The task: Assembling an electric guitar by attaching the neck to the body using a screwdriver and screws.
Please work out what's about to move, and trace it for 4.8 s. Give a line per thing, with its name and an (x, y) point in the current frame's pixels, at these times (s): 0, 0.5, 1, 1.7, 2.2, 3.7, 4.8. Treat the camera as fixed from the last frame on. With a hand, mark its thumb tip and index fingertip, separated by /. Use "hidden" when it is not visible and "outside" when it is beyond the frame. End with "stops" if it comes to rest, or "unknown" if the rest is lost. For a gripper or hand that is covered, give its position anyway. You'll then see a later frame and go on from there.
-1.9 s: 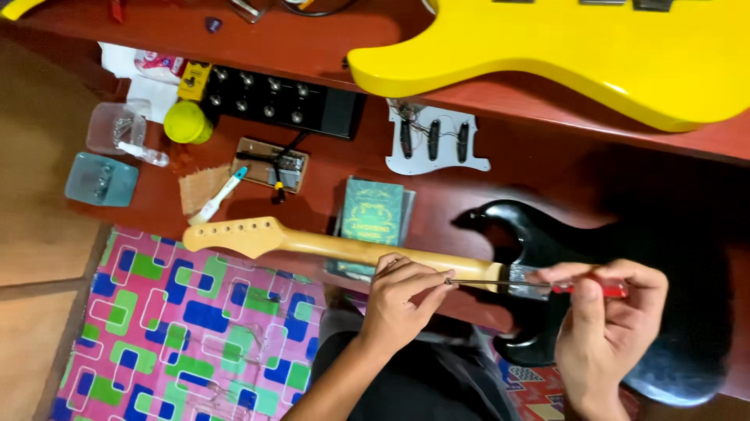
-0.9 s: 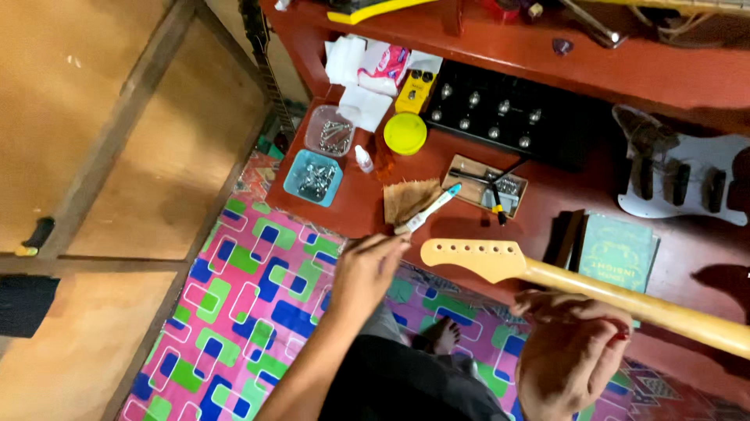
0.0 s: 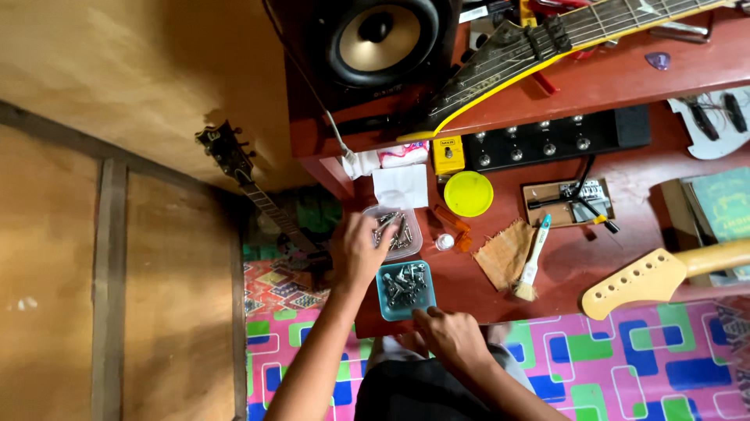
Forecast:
red-handled screwdriver: hidden hidden (466, 296) (486, 305) outside outside outside
clear plastic tub of screws: (395, 232) (376, 227) (360, 310) (411, 293) stops
blue plastic tub of hardware: (405, 290) (412, 298) (405, 257) (395, 239) stops
left hand: (395, 226)/(376, 231) (349, 229)/(350, 217) (332, 319)/(330, 302) (398, 297)/(380, 282) (724, 374)/(748, 360) outside outside
right hand: (419, 332)/(422, 325) (436, 340)/(433, 336) (429, 292)/(412, 282) (483, 317)/(467, 295) outside outside outside

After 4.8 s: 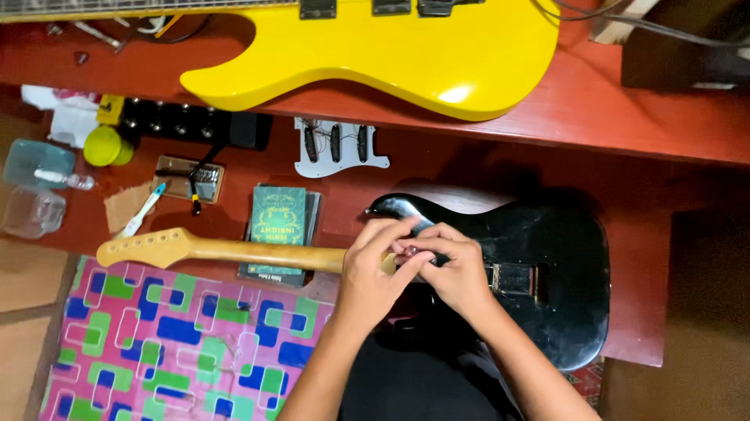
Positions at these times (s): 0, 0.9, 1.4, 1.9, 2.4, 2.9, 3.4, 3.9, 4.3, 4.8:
red-handled screwdriver: (411, 251) (404, 241) (420, 244) (424, 245) (420, 240) (417, 240) (426, 243) (419, 243) stops
left hand: (430, 255)/(419, 224) (418, 255)/(422, 225) (421, 251)/(433, 237) (427, 251)/(427, 242) (430, 244)/(420, 235) (431, 242)/(415, 228) (434, 245)/(420, 236) (429, 255)/(431, 225) (432, 252)/(431, 240) (421, 247)/(423, 234)
right hand: (403, 253)/(402, 243) (408, 250)/(408, 239) (422, 252)/(438, 236) (417, 258)/(419, 241) (411, 249)/(414, 232) (410, 249)/(411, 230) (414, 250)/(418, 237) (419, 252)/(436, 227) (418, 248)/(425, 231) (422, 252)/(430, 223)

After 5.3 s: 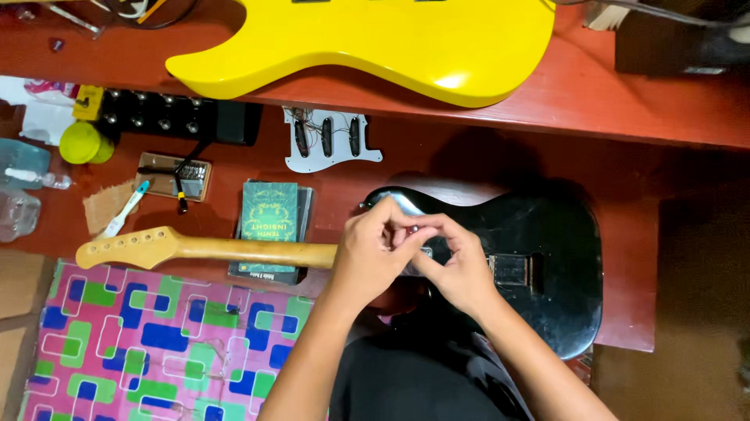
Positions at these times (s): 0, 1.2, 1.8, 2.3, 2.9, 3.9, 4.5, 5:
red-handled screwdriver: (412, 232) (425, 230) (417, 230) (406, 230) (429, 232) (417, 235) (417, 233) (413, 222)
left hand: (425, 234)/(413, 229) (433, 238)/(429, 223) (433, 239)/(432, 205) (433, 235)/(424, 221) (403, 257)/(408, 247) (406, 256)/(408, 254) (411, 256)/(412, 253) (412, 247)/(401, 255)
right hand: (405, 253)/(407, 223) (413, 246)/(420, 220) (415, 238)/(414, 224) (408, 243)/(406, 227) (415, 233)/(408, 212) (403, 243)/(405, 210) (413, 243)/(414, 202) (408, 228)/(404, 204)

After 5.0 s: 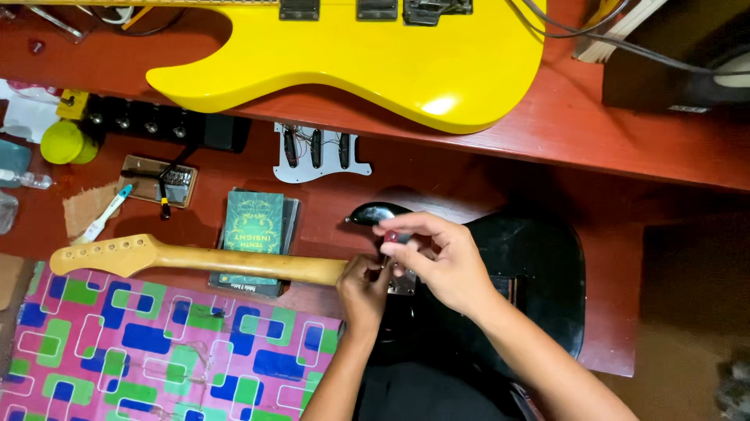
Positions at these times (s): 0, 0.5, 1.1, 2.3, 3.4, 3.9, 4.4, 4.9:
red-handled screwdriver: (389, 242) (467, 220) (158, 260) outside (371, 344) (403, 323) (398, 318) (383, 313)
long metal neck screw: hidden (384, 277) (135, 243) outside hidden hidden hidden hidden
left hand: (393, 262)/(382, 269) (400, 273)/(392, 276) (133, 248)/(149, 238) outside (321, 305)/(328, 299) (370, 297)/(371, 294) (371, 291)/(368, 293) (366, 312)/(382, 303)
right hand: (383, 249)/(380, 224) (484, 215)/(492, 203) (154, 267)/(153, 268) outside (375, 338)/(380, 339) (403, 317)/(408, 317) (399, 313)/(400, 317) (385, 311)/(388, 312)

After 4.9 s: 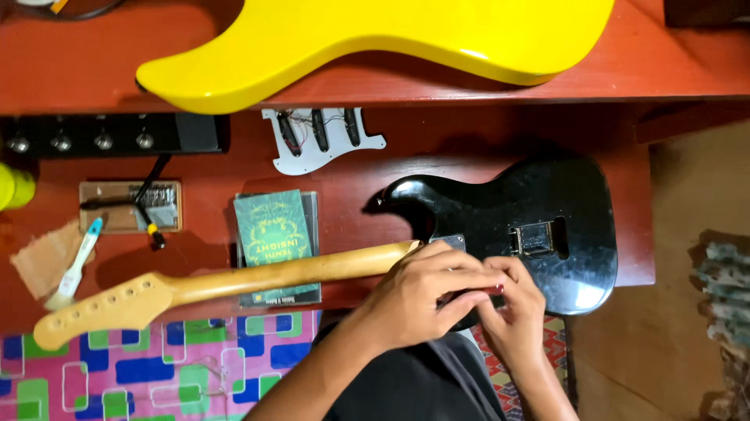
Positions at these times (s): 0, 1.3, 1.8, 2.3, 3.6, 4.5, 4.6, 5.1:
red-handled screwdriver: (486, 288) (466, 277) (489, 261) (488, 247) (483, 273) (482, 264) (479, 267) (478, 274)
left hand: (485, 293)/(502, 279) (497, 281)/(481, 261) (512, 287)/(521, 258) (515, 263)/(503, 246) (496, 288)/(499, 273) (484, 285)/(503, 260) (488, 278)/(501, 260) (494, 290)/(487, 272)
right hand: (476, 284)/(476, 284) (456, 280)/(461, 267) (465, 264)/(473, 244) (472, 260)/(486, 242) (464, 280)/(468, 240) (469, 268)/(496, 241) (468, 276)/(479, 259) (462, 281)/(466, 261)

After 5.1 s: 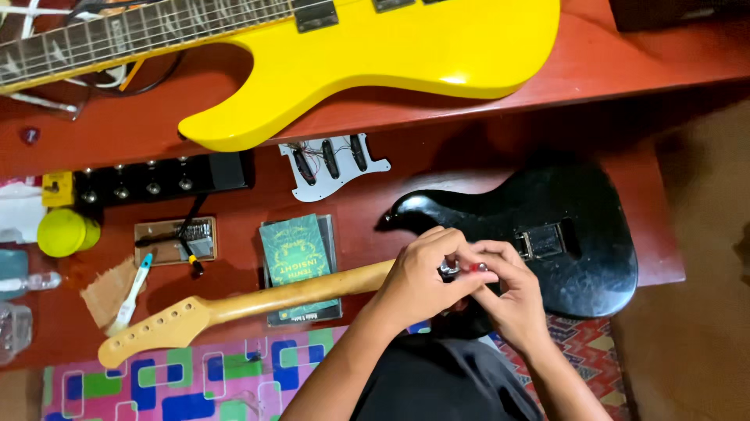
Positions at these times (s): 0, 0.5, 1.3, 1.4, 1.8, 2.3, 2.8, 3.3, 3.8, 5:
red-handled screwdriver: (473, 268) (469, 256) (476, 260) (483, 253) (482, 254) (492, 252) (487, 253) (479, 259) (474, 263) (490, 254)
left hand: (484, 278)/(476, 263) (485, 266)/(471, 242) (497, 255)/(474, 257) (508, 260)/(497, 227) (501, 262)/(500, 231) (511, 263)/(518, 247) (496, 264)/(502, 248) (492, 270)/(486, 261) (493, 273)/(480, 264) (515, 268)/(517, 246)
right hand: (463, 279)/(465, 259) (465, 268)/(461, 252) (467, 275)/(466, 258) (473, 264)/(472, 250) (468, 265)/(467, 250) (481, 264)/(486, 248) (480, 265)/(482, 229) (477, 270)/(469, 239) (478, 273)/(465, 255) (479, 265)/(483, 248)

